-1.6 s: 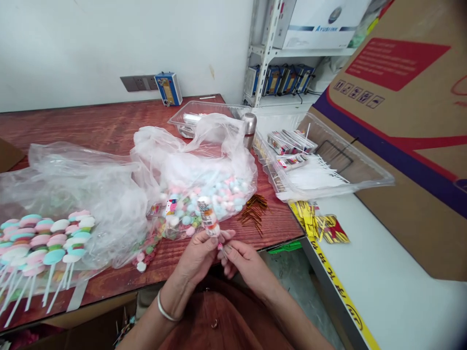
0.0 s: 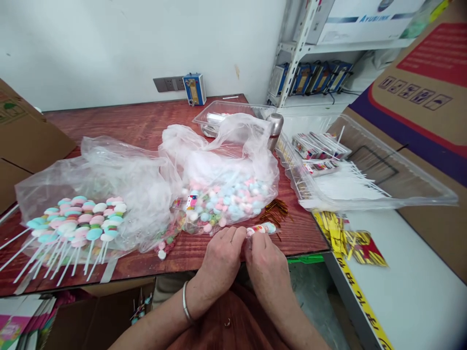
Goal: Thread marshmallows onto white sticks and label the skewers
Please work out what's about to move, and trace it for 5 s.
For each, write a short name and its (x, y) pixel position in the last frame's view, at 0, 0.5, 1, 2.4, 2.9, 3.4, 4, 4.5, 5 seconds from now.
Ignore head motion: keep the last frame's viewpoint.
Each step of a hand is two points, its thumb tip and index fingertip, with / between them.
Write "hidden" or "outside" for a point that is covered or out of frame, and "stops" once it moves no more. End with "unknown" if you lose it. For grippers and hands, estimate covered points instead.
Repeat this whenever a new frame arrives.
wrapped marshmallow skewer: (257, 230) (253, 219) (248, 210) (235, 282) (92, 341) hidden hidden hidden hidden
printed clear candy wrapper: (191, 202) (191, 202) (191, 202) (191, 202) (191, 202) (194, 199) (215, 196) (222, 204) (222, 212)
gold twist tie: (247, 236) (241, 231) (240, 226) hidden hidden hidden hidden hidden hidden
left hand: (239, 240)/(248, 239) (242, 229)/(243, 229) (244, 227)/(243, 227) (219, 273)/(231, 266) (101, 326)/(94, 298) unknown
right hand: (252, 239)/(247, 246) (247, 234)/(246, 243) (248, 230)/(243, 233) (213, 260)/(212, 262) (79, 306)/(91, 307) (196, 198)/(198, 194) (216, 190)/(212, 193) (232, 203)/(243, 217) (249, 209)/(242, 215)

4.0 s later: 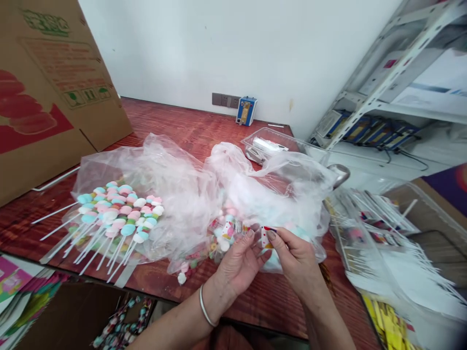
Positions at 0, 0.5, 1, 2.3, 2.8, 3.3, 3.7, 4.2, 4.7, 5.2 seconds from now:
printed clear candy wrapper: (261, 238) (268, 252) (270, 263) hidden (260, 255) (265, 258) (270, 265) (262, 276) (267, 282) (280, 286)
pastel marshmallow skewer: hidden hidden hidden (109, 228) (336, 312) (319, 316) (307, 314) (282, 319) (281, 314) (283, 302)
left hand: (251, 231)/(254, 227) (264, 241)/(260, 245) (261, 247)/(257, 243) unknown
right hand: (267, 234)/(258, 232) (283, 257)/(292, 280) (314, 280)/(295, 279) (102, 229)/(96, 239) outside outside outside outside outside (288, 333)/outside

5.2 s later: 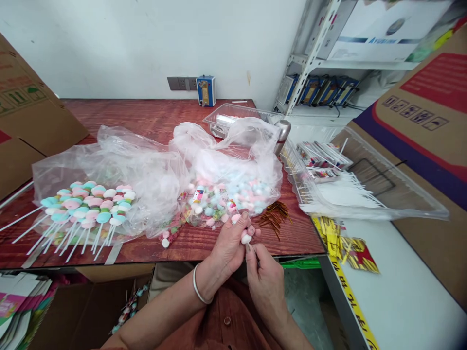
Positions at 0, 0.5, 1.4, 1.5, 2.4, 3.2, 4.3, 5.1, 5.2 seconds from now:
printed clear candy wrapper: (236, 218) (232, 215) (240, 212) (242, 214) (247, 216) (252, 240) (244, 254) (266, 227) (266, 224)
pastel marshmallow skewer: (242, 229) (239, 225) (243, 217) (245, 218) (249, 222) (248, 239) (241, 254) (263, 227) (262, 225)
left hand: (251, 213)/(246, 218) (228, 201)/(240, 207) (258, 221)/(268, 224) (258, 224)/(270, 225) (257, 237)/(265, 242) (231, 237)/(239, 246) (215, 248)/(227, 257) (241, 235)/(253, 230) (241, 230)/(252, 228)
right hand: (248, 248)/(246, 263) (255, 255)/(251, 265) (253, 237)/(248, 236) (255, 236)/(251, 238) (257, 238)/(256, 251) (277, 235)/(277, 243) (279, 236)/(276, 235) (255, 238)/(252, 240) (254, 236)/(249, 234)

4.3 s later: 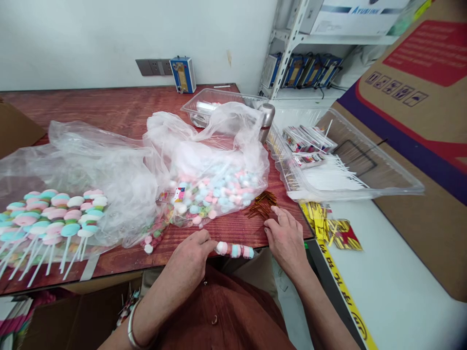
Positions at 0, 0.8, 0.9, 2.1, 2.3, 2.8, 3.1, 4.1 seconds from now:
printed clear candy wrapper: (233, 250) (253, 221) (253, 218) (228, 198) (234, 198) (241, 200) (243, 200) (238, 198)
pastel marshmallow skewer: (230, 250) (249, 221) (249, 220) (228, 204) (232, 204) stops
gold twist tie: hidden (238, 227) (235, 226) (228, 222) (228, 220) (227, 218) stops
left hand: (202, 248)/(216, 255) (227, 232)/(239, 226) (227, 227)/(238, 224) (229, 219)/(229, 217) (230, 216)/(233, 218) (224, 221)/(233, 215) (224, 223)/(232, 212) (228, 224)/(238, 209)
right hand: (268, 226)/(265, 226) (242, 233)/(239, 236) (240, 232)/(236, 231) (232, 220)/(231, 224) (234, 218)/(235, 225) (226, 222)/(228, 218) (226, 220)/(226, 223) (232, 221)/(231, 227)

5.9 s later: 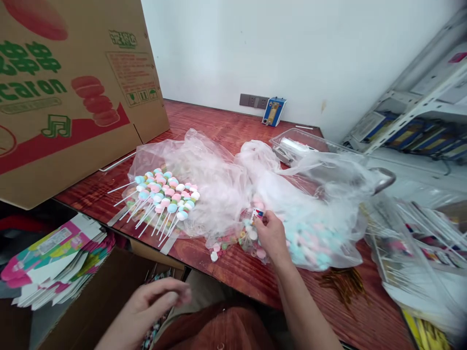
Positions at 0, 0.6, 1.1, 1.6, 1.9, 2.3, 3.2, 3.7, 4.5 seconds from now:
printed clear candy wrapper: (258, 216) (294, 253) (277, 258) (269, 255) (267, 258) (267, 265) (266, 258) (269, 261) hidden
left hand: (178, 291)/(185, 289) (288, 247)/(289, 242) (279, 247)/(275, 242) (272, 243)/(269, 251) (276, 250)/(270, 248) (281, 267)/(273, 256) (263, 248)/(264, 255) (274, 254)/(271, 255) unknown
right hand: (255, 216)/(258, 221) (313, 266)/(314, 279) (301, 269)/(305, 294) (317, 285)/(303, 275) (307, 291)/(296, 275) (293, 287)/(284, 282) (290, 291)/(287, 278) (207, 262)/(201, 248) (285, 292)/(274, 282)

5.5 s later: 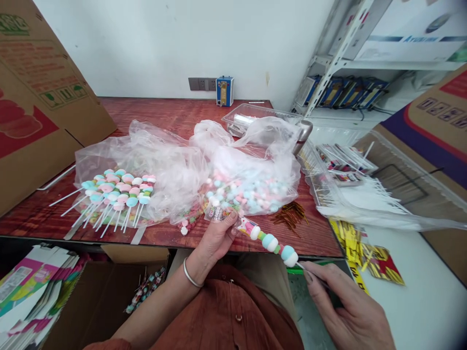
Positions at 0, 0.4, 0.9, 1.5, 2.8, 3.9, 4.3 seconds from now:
printed clear candy wrapper: (226, 216) (226, 213) (229, 212) (229, 213) (233, 211) (234, 203) (244, 216)
pastel marshmallow skewer: (271, 243) (259, 237) (250, 237) (249, 233) (250, 230) (244, 220) (248, 222)
left hand: (238, 213)/(233, 216) (236, 206)/(236, 204) (235, 205)/(236, 203) (241, 205)/(238, 205) (243, 204)/(247, 213) (250, 204)/(250, 206) (250, 207)/(254, 209)
right hand: (307, 278)/(298, 265) (285, 269)/(276, 269) (266, 268)/(264, 276) (273, 260)/(268, 261) (262, 247)/(257, 262) (261, 250)/(253, 244) (263, 246)/(256, 250)

